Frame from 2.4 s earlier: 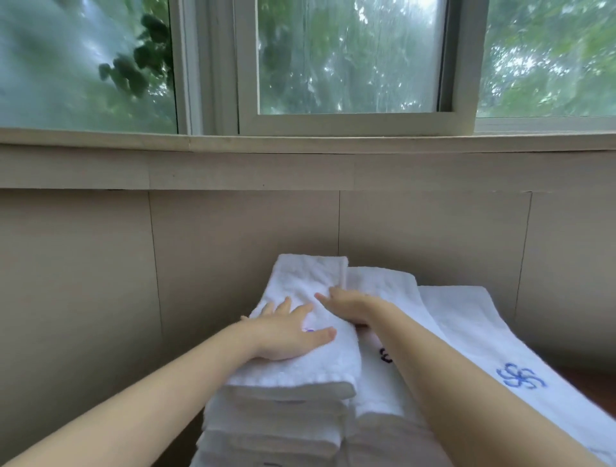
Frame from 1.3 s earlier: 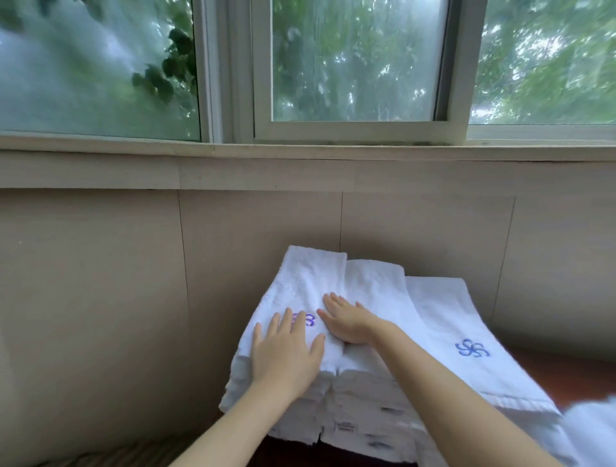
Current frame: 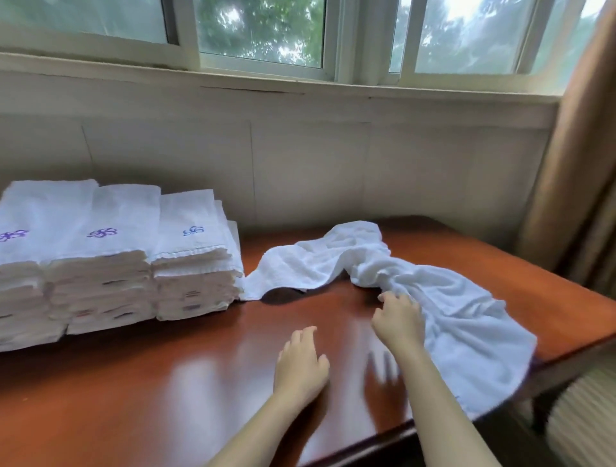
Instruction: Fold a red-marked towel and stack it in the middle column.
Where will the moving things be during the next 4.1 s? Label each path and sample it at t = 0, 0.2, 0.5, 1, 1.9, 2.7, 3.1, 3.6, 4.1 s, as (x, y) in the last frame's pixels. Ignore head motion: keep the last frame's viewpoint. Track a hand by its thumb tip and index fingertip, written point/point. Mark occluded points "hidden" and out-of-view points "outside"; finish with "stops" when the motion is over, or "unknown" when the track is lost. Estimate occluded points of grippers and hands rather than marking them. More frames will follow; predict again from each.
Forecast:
white towel with red flower emblem: (452, 323) (454, 318) (441, 338) (324, 361) (184, 395) (225, 376) (221, 381) (249, 393) (237, 405)
left hand: (321, 350)/(313, 322) (354, 351)/(356, 327) (386, 358)/(387, 339) (249, 341)/(264, 306) (178, 368)/(181, 351) (146, 357)/(159, 347) (185, 367)/(165, 382) (17, 449)/(60, 424) outside
right hand: (385, 308)/(382, 296) (434, 338)/(434, 326) (402, 352)/(412, 355) (313, 337)/(313, 347) (219, 365)/(213, 355) (382, 313)/(374, 297) (281, 342)/(270, 333) (392, 312)/(399, 311) (236, 361)/(240, 354)

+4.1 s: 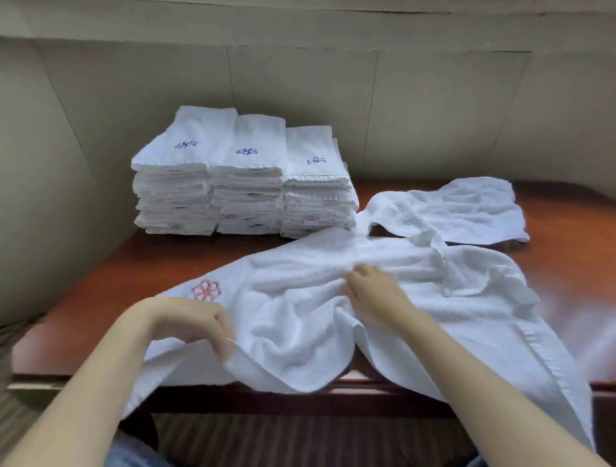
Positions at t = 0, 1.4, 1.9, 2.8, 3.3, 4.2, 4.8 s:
white towel with red flower emblem: (356, 313) (394, 341) (379, 345) (322, 324) (323, 316) (340, 327) (333, 314)
left hand: (227, 364)/(212, 356) (347, 251)/(363, 274) (259, 321)/(271, 316) (223, 264)/(202, 254) (220, 248)/(215, 235) (266, 257)/(242, 244) (253, 248)/(249, 236)
right hand: (348, 282)/(350, 278) (356, 287)/(339, 239) (386, 239)/(393, 250) (366, 258)/(365, 252) (372, 253)/(374, 241) (454, 263)/(461, 255) (448, 249)/(452, 241)

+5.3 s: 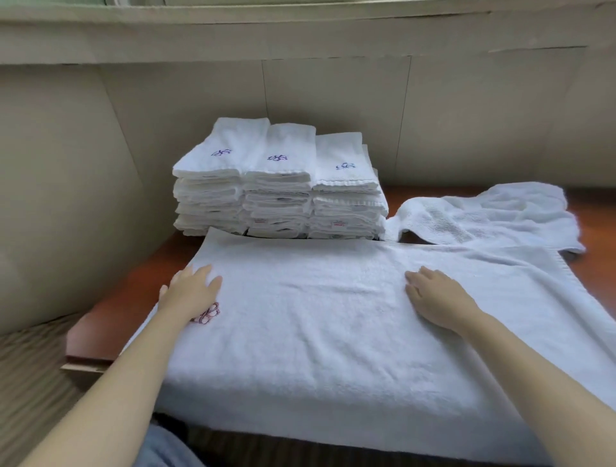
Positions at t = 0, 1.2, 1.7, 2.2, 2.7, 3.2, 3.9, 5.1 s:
white towel with red flower emblem: (361, 337) (338, 329) (344, 325) (330, 311) (332, 319) (343, 323) (351, 326) (387, 312)
left hand: (215, 276)/(209, 270) (240, 247)/(257, 239) (246, 253)/(262, 249) (188, 214)/(191, 217) (170, 254)/(173, 255) (136, 287)/(149, 281) (247, 278)/(238, 264) (499, 278)/(522, 259)
right hand: (408, 281)/(409, 282) (427, 262)/(426, 261) (447, 266)/(429, 252) (467, 218)/(468, 218) (473, 275)/(473, 273) (465, 293)/(462, 289) (475, 294)/(466, 293) (512, 258)/(519, 264)

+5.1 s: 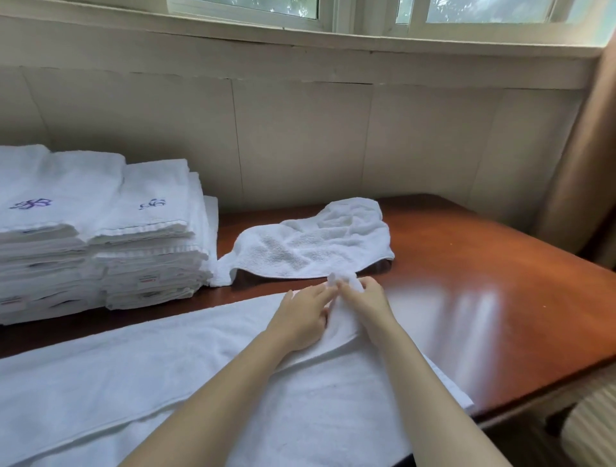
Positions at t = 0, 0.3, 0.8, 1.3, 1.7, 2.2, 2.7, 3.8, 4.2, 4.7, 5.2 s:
white towel with red flower emblem: (217, 380) (216, 383) (215, 376) (214, 374) (216, 373) (216, 372) (217, 371) (196, 396) (196, 414) (167, 427) (138, 421)
left hand: (326, 306)/(343, 281) (328, 301)/(324, 278) (330, 310)/(331, 288) (321, 314)/(326, 278) (321, 314)/(322, 283) (323, 318)/(325, 292) (324, 316)/(325, 286) (307, 317)/(293, 290) (262, 336)/(257, 313) (167, 378)/(162, 340) outside
right hand: (334, 282)/(343, 286) (404, 299)/(412, 297) (349, 295)/(339, 275) (361, 264)/(358, 268) (377, 266)/(374, 269) (365, 280)/(364, 280) (384, 262)/(384, 254) (396, 313)/(390, 305) (415, 328)/(409, 324) (215, 327)/(225, 309) (158, 345)/(170, 333)

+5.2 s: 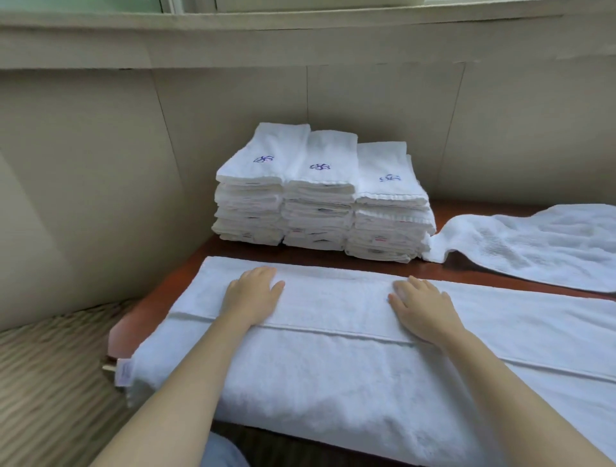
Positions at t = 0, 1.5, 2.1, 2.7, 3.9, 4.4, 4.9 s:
white towel with red flower emblem: (371, 342) (379, 335) (389, 341) (373, 311) (382, 287) (386, 295) (366, 294)
left hand: (279, 278)/(273, 265) (346, 357)/(353, 322) (325, 361)/(330, 357) (286, 328)/(264, 320) (194, 268)/(192, 260) (344, 273)/(350, 263) (385, 282)/(378, 265)
right hand: (392, 292)/(394, 287) (389, 320)/(382, 307) (381, 402)/(373, 372) (397, 286)/(416, 295) (410, 264)/(421, 271) (431, 278)/(423, 271) (615, 350)/(601, 332)

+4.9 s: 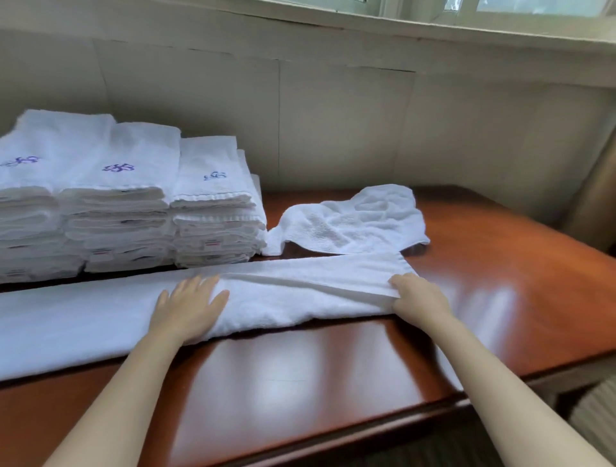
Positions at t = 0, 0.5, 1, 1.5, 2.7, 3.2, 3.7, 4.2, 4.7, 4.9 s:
white towel with red flower emblem: (202, 308) (230, 311) (254, 299) (238, 296) (222, 299) (220, 298) (214, 305) (220, 304) stops
left hand: (222, 289)/(216, 272) (224, 304)/(214, 278) (229, 268)/(227, 273) (231, 267)/(231, 272) (222, 263)/(227, 267) (213, 267)/(223, 265) (227, 294)/(217, 273) (176, 297)/(165, 278) outside outside
right hand: (401, 298)/(394, 285) (425, 266)/(427, 263) (431, 265)/(418, 250) (409, 262)/(406, 253) (337, 263)/(326, 258) (326, 261)/(321, 256) (261, 288)/(261, 281) (222, 299)/(227, 278) (223, 295)/(225, 275) (222, 294)/(225, 274)

